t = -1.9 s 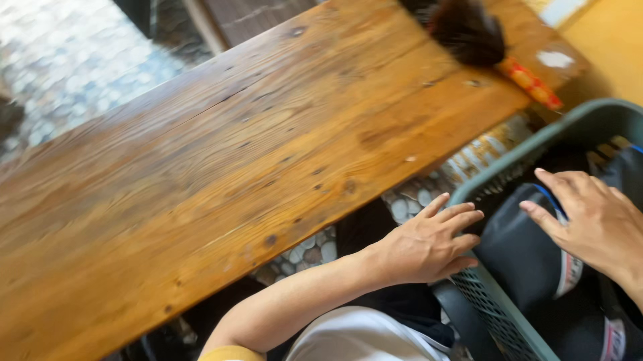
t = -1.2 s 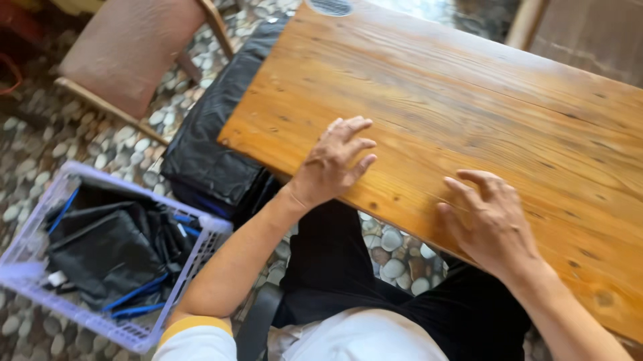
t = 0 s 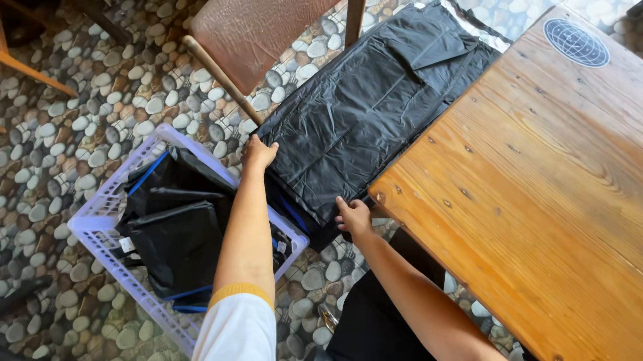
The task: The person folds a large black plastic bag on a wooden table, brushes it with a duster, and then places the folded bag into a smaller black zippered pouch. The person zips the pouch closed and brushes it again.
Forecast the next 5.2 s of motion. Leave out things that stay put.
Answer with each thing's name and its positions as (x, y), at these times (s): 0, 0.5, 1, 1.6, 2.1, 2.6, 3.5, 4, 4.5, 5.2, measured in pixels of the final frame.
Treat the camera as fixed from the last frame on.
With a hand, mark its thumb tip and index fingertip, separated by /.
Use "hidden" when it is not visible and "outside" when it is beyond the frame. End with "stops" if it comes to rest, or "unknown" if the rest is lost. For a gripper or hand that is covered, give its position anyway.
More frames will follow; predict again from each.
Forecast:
large black plastic bag: (370, 112) (378, 111) (369, 115) (316, 161) (226, 231) (252, 190) outside outside stops
left hand: (276, 143)/(257, 138) (280, 121)/(264, 126) (302, 157)/(287, 158) (242, 181)/(228, 165) (124, 279)/(117, 251) (105, 220)/(77, 223) (602, 118)/(574, 86) outside (613, 204)/(637, 159) (604, 191)/(626, 149)
right hand: (337, 198)/(347, 205) (344, 197)/(348, 200) (344, 197)/(345, 200) (356, 171)/(344, 174) (328, 180)/(342, 174) (388, 148)/(385, 136) outside unknown

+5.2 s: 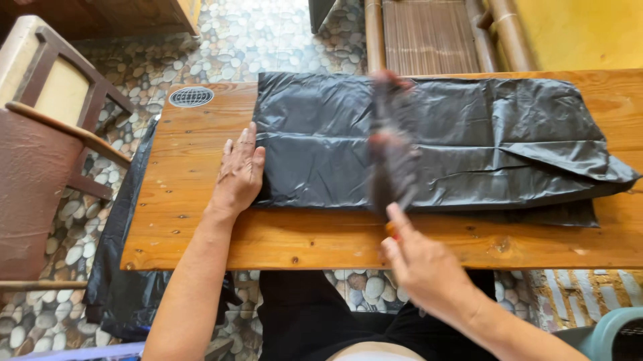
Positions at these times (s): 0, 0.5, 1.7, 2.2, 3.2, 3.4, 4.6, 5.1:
large black plastic bag: (432, 143) (432, 143) (432, 143) (432, 143) (421, 151) (421, 149) (398, 51) (430, 132)
feather duster: (392, 152) (598, 129) outside (464, 140) outside stops
left hand: (261, 153)/(252, 127) (270, 159)/(259, 133) (262, 156)/(258, 133) (257, 153)/(258, 133) (271, 128)/(241, 123) (282, 125)/(261, 135) (245, 71)/(238, 68) (238, 150)/(279, 142)
right hand: (385, 243)/(393, 203) (591, 248)/(594, 219) (635, 232)/outside (418, 260)/(410, 221) outside (605, 125)/(615, 130) outside/(600, 133) outside/(642, 120)

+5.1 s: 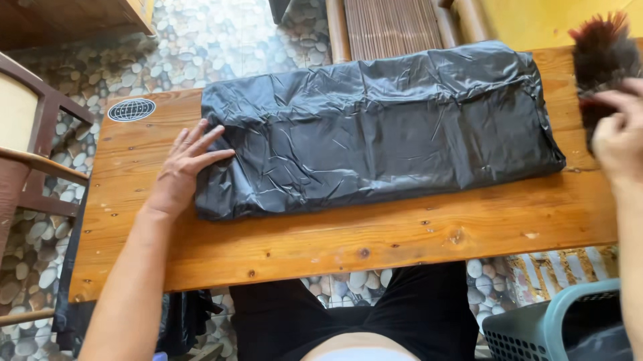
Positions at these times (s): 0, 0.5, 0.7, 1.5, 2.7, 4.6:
large black plastic bag: (377, 130) (377, 130) (377, 130) (377, 130) (377, 130) (378, 146)
feather duster: (608, 92) (597, 134) (457, 127) (284, 161) (392, 134) (562, 76)
left hand: (191, 163)/(233, 151) (233, 168)/(219, 140) (230, 166)/(220, 140) (234, 170)/(224, 138) (236, 172)/(227, 142) (218, 129)/(216, 130)
right hand: (617, 121)/(591, 99) (612, 189)/(607, 198) (509, 207)/(526, 170) (343, 241)/(333, 200) (467, 213)/(460, 181) (522, 111)/(516, 106)

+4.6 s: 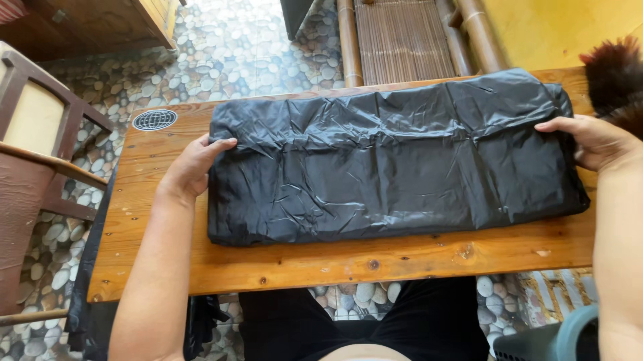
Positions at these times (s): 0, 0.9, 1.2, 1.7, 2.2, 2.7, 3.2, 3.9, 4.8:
large black plastic bag: (394, 160) (398, 153) (397, 169) (394, 174) (400, 141) (396, 150) (407, 157) (404, 150) (388, 149)
left hand: (239, 140)/(237, 140) (226, 169)/(226, 171) (238, 200)/(253, 178) (221, 186)/(225, 175) (238, 147)/(233, 158) (247, 141)/(234, 155) (246, 144)/(237, 152) (318, 145)/(305, 110) (296, 133)/(290, 121)

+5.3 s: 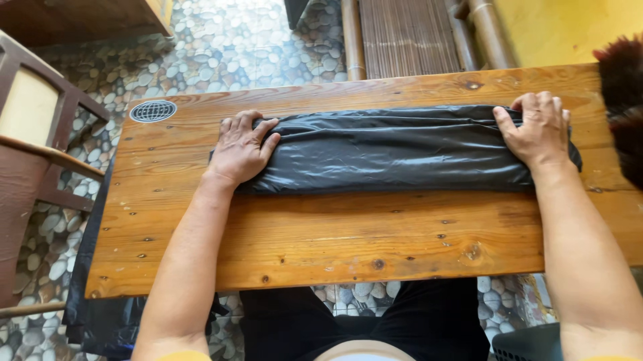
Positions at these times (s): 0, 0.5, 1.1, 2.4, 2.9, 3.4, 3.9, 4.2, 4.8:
left hand: (278, 138)/(276, 123) (270, 135)/(272, 121) (273, 135)/(274, 120) (274, 132)/(275, 118) (266, 129)/(273, 117) (228, 148)/(205, 150) (242, 162)/(238, 168) (262, 164)/(237, 156) (274, 174)/(245, 152)
right hand: (497, 112)/(515, 110) (517, 105)/(530, 114) (404, 127)/(408, 117) (450, 118)/(472, 97) (261, 155)/(266, 126) (263, 157)/(268, 130) (262, 156)/(268, 131) (263, 158)/(269, 131) (278, 153)/(275, 126)

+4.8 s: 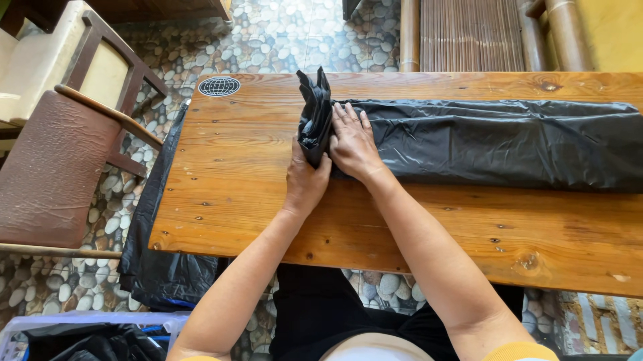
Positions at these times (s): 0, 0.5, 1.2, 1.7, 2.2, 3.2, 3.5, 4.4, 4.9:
large black plastic bag: (467, 142) (484, 142) (487, 143) (492, 141) (495, 140) (511, 142) (516, 141) stops
left hand: (326, 156)/(301, 132) (332, 165)/(342, 128) (337, 159)/(347, 119) (353, 144)/(354, 120) (352, 143)/(347, 116) (392, 147)/(355, 122) (389, 155)/(362, 119) (399, 163)/(413, 133) (405, 189)/(413, 131)
right hand: (331, 136)/(332, 109) (377, 104)/(374, 85) (350, 121)/(356, 101) (400, 105)/(390, 77) (347, 120)/(356, 100) (404, 101)/(385, 87) (387, 118)/(390, 95) (439, 92)/(428, 98) (430, 107)/(437, 93)

